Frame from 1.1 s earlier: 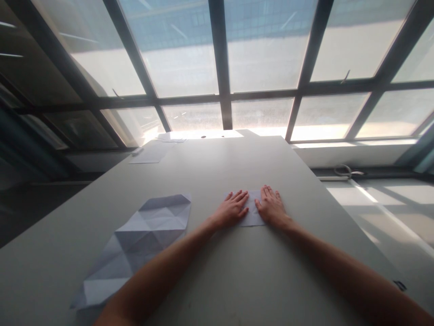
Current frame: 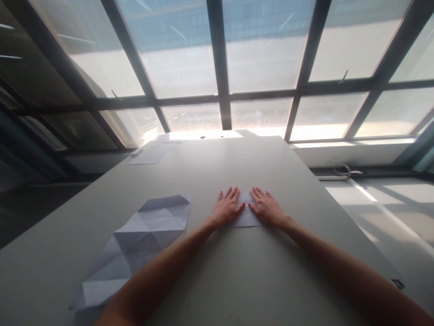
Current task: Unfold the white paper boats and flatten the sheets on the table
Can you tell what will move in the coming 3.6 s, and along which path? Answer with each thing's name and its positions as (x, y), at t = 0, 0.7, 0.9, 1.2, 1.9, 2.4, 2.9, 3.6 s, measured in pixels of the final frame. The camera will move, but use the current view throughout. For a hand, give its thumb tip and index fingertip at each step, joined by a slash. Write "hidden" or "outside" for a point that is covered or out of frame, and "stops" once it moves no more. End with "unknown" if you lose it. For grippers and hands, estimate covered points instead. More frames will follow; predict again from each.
left hand: (245, 204)/(241, 190) (249, 209)/(251, 195) stops

